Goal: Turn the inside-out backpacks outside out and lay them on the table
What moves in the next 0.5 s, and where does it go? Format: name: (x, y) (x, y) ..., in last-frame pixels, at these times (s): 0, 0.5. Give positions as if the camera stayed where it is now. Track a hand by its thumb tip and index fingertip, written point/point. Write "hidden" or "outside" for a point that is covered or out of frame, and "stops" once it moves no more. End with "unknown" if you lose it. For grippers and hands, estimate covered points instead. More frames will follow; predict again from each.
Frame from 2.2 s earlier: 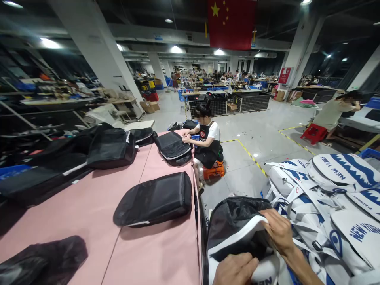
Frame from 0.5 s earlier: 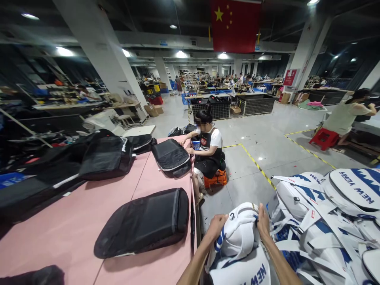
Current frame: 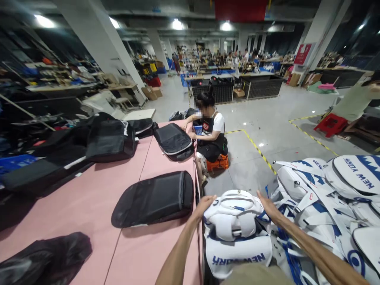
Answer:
left hand: (218, 195)/(214, 204) (211, 210)/(209, 216)
right hand: (255, 190)/(256, 204) (241, 183)/(244, 195)

